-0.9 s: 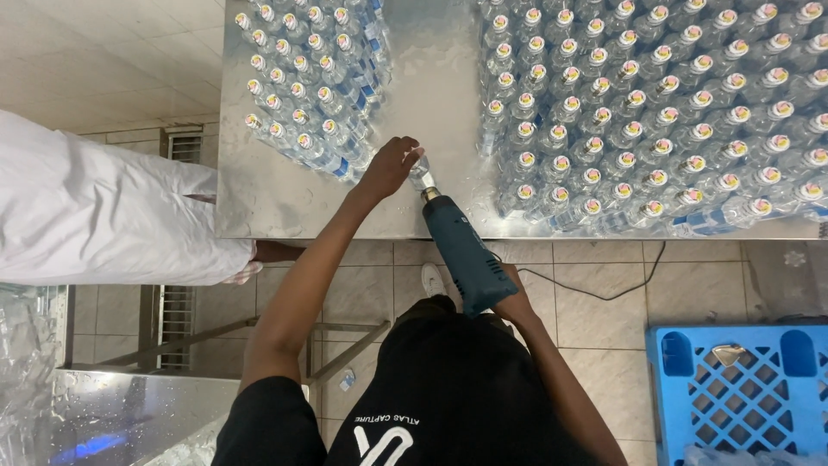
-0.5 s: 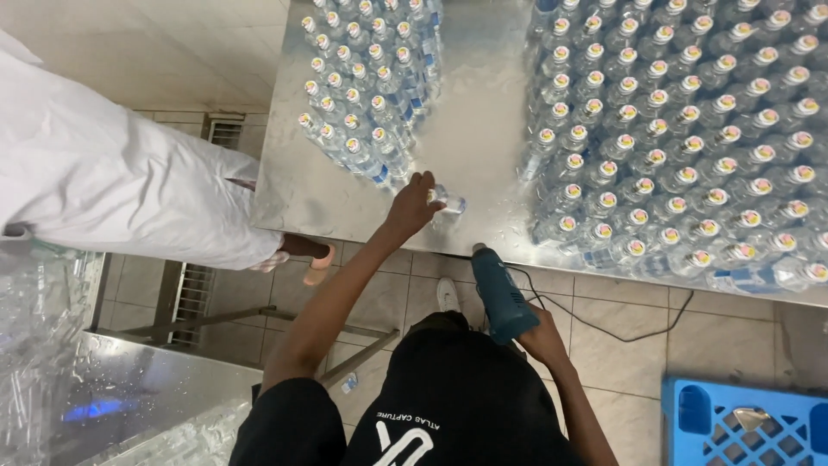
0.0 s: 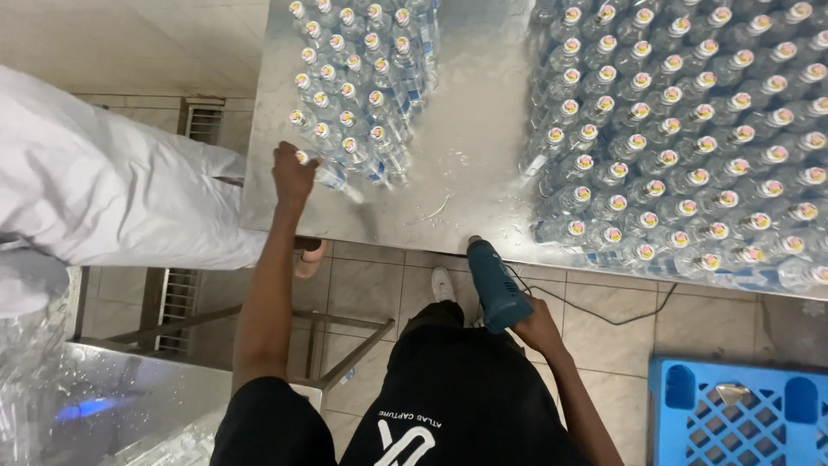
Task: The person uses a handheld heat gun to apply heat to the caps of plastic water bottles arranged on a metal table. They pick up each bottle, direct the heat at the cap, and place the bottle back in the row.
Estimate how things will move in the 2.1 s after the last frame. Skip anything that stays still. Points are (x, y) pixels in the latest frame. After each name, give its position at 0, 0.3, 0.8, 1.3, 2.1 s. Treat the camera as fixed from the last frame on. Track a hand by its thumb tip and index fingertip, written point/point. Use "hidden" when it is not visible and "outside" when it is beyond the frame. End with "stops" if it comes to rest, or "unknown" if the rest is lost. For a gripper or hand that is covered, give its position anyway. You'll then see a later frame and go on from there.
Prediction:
teal heat gun: (495, 285) (490, 293) (498, 296) (515, 294) (497, 289)
clear plastic water bottle: (330, 175) (319, 161) stops
clear plastic water bottle: (541, 154) (541, 154) (542, 152) (527, 160) (450, 207)
left hand: (319, 161)/(297, 151) (310, 152)/(281, 135) (545, 144)/(561, 128) (529, 155)/(529, 138) (455, 184)/(441, 176)
right hand: (505, 308)/(511, 319) (497, 314)/(503, 315) (505, 335)/(508, 293) (516, 320)/(520, 308) (502, 312)/(502, 310)

